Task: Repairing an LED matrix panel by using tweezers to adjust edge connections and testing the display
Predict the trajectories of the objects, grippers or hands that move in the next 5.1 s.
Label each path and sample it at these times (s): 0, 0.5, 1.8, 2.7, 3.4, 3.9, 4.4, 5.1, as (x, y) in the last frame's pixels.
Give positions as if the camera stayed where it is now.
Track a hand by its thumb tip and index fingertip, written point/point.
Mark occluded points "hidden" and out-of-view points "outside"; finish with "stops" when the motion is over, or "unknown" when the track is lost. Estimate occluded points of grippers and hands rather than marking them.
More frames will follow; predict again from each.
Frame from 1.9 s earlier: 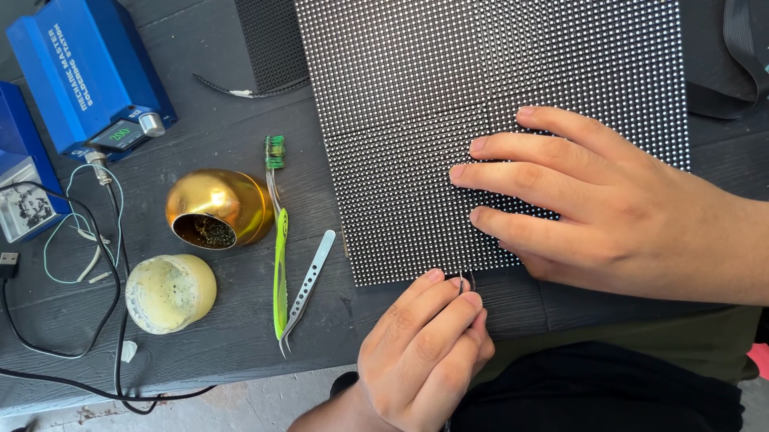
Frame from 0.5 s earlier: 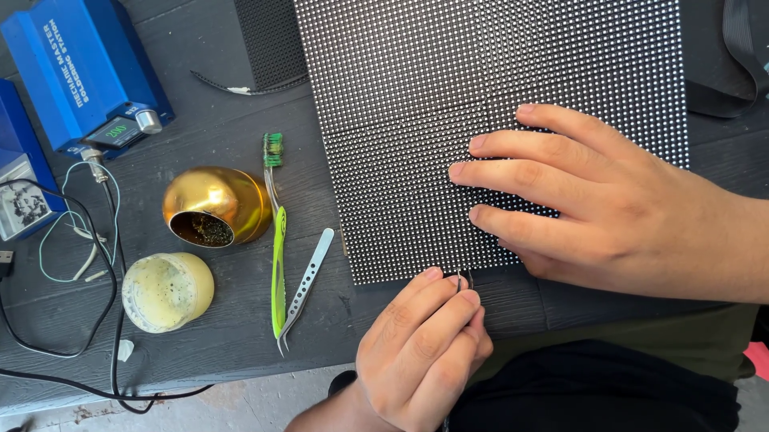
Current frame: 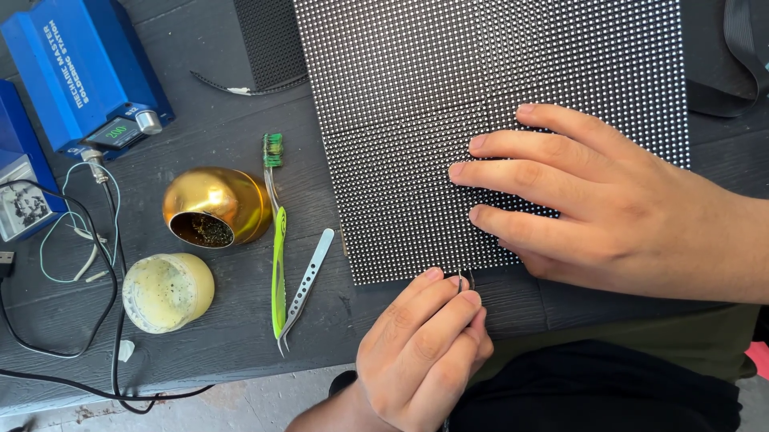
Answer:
black tweezers: (465, 287) (464, 287) (459, 300) (455, 337) (458, 326) stops
left hand: (480, 313)/(472, 328) (481, 314)/(470, 329) (475, 322)/(461, 344) (467, 335)/(459, 343) (460, 315)/(458, 332) (461, 317)/(457, 332) (461, 317)/(456, 332) (467, 318)/(452, 343)

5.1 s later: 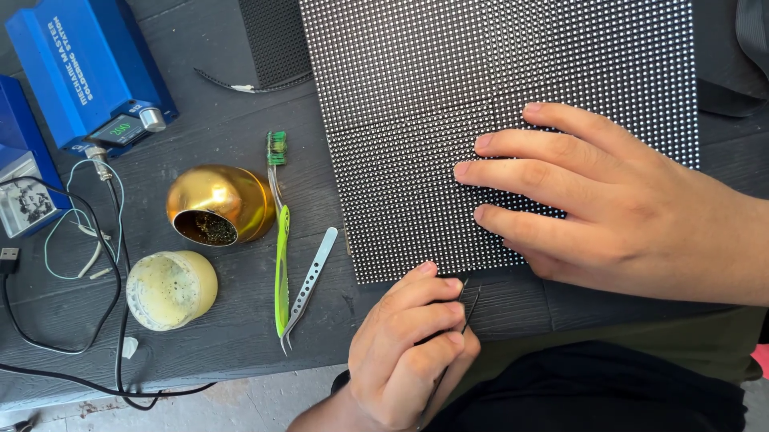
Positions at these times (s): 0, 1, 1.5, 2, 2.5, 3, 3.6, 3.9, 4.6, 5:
black tweezers: (461, 330) (487, 415) outside (473, 404) (480, 400) (488, 395) outside (754, 131) (578, 74) (576, 64)
left hand: (471, 318)/(456, 342) outside/(507, 429) outside/(507, 421) (498, 395)/(514, 383) (453, 361)/(463, 372) (535, 322)/(541, 277) unknown
right hand: (510, 237)/(486, 217) (527, 263)/(512, 249) outside/(767, 179) (757, 322)/(692, 224) (697, 317)/(666, 239) (677, 375)/(642, 302) outside outside outside outside

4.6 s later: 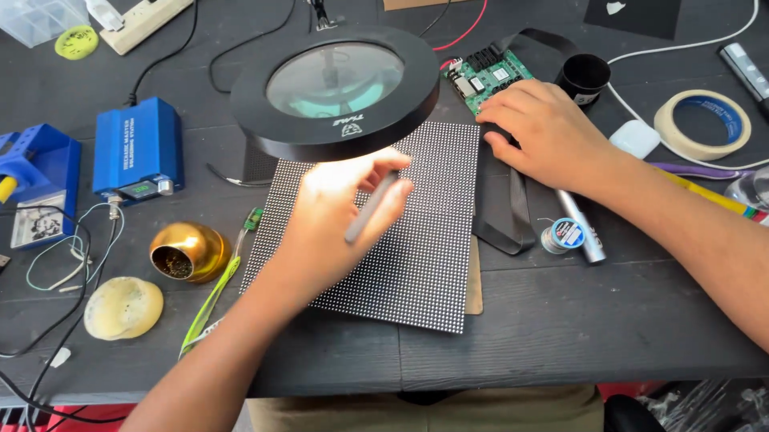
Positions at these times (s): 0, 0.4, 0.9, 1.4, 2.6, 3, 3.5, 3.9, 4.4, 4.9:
black tweezers: (373, 206) (384, 204) (377, 195) (373, 195) (365, 191) (375, 192) (391, 199) (380, 189) (432, 165) (431, 164)
left hand: (406, 188)/(408, 165) (410, 195)/(416, 170) (402, 188)/(407, 168) (401, 191)/(406, 173) (385, 179)/(405, 163) (401, 182)/(415, 166) (411, 195)/(423, 174) (407, 189)/(416, 170) (452, 166)/(446, 152) (437, 168)/(444, 153)
right hand: (489, 136)/(481, 120) (489, 136)/(480, 119) (487, 133)/(483, 122) (486, 134)/(482, 120) (490, 133)/(487, 116) (488, 134)/(486, 116) (494, 124)/(494, 113) (505, 165)/(487, 135) (513, 316)/(478, 268) (492, 344)/(453, 281)

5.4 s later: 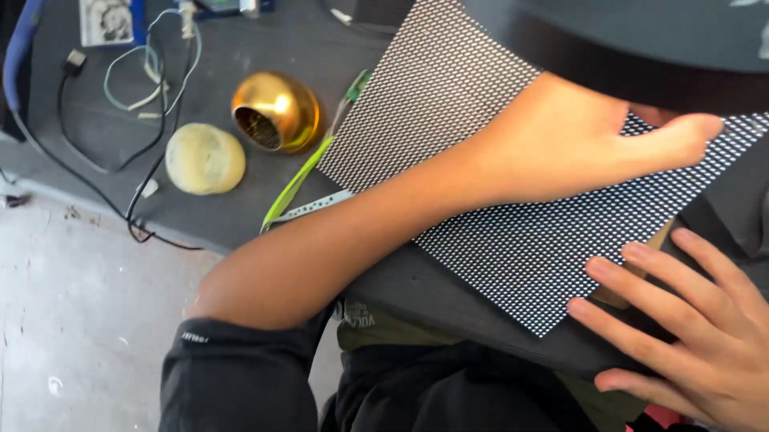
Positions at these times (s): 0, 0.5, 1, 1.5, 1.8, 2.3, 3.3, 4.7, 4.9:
LED matrix panel: (535, 138) (535, 138) (535, 138) (535, 138) (535, 138) (535, 138) (535, 138) (577, 121) (565, 124)
black tweezers: hidden hidden hidden hidden hidden (768, 55) outside (709, 255) (701, 263)
left hand: (704, 124)/(672, 146) (727, 109)/(734, 91) (720, 82)/(721, 49) (719, 18)/outside outside outside outside (754, 240)/outside (744, 244)/outside
right hand: (599, 384)/(578, 303) (600, 382)/(579, 301) (603, 389)/(577, 298) (602, 387)/(578, 299) (607, 391)/(580, 299) (635, 388)/(633, 296) (730, 333)/(696, 291) (727, 323)/outside (715, 304)/(759, 232)

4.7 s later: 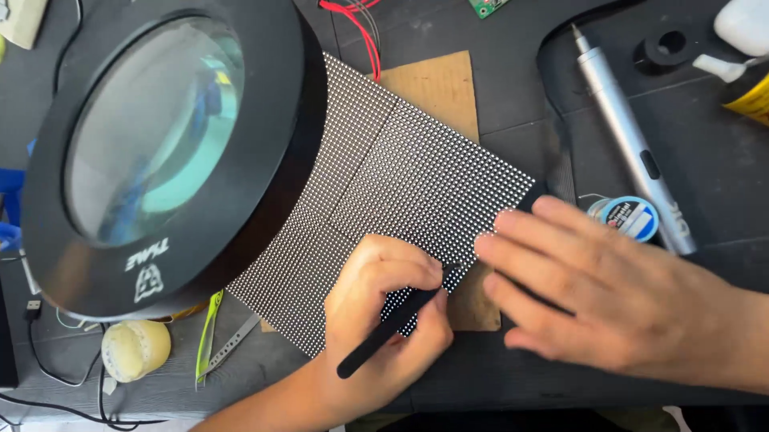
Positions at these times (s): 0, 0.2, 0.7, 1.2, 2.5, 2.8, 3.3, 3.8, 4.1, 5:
LED matrix panel: (354, 210) (357, 211) (364, 215) (362, 212) (330, 221) stops
black tweezers: (390, 324) (393, 331) (394, 361) (389, 380) hidden outside outside outside outside (568, 311)
silver perforated tweezers: (232, 343) (232, 343) (232, 343) (232, 343) (232, 343) (232, 343) (201, 353) (395, 320) (595, 285) (425, 204)
left hand: (440, 286)/(435, 283) (442, 288)/(437, 285) (446, 297)/(435, 299) (444, 301)/(437, 301) (298, 407)/outside outside/(172, 430) outside/(147, 430) outside outside (358, 349)/(377, 294)
right hand: (495, 345)/(493, 288) (499, 324)/(487, 255) (497, 316)/(496, 260) (493, 322)/(491, 263) (485, 364)/(462, 316) (481, 395)/(459, 339) (484, 401)/(462, 351) outside (620, 400)/(557, 327) (548, 317)/(530, 298)

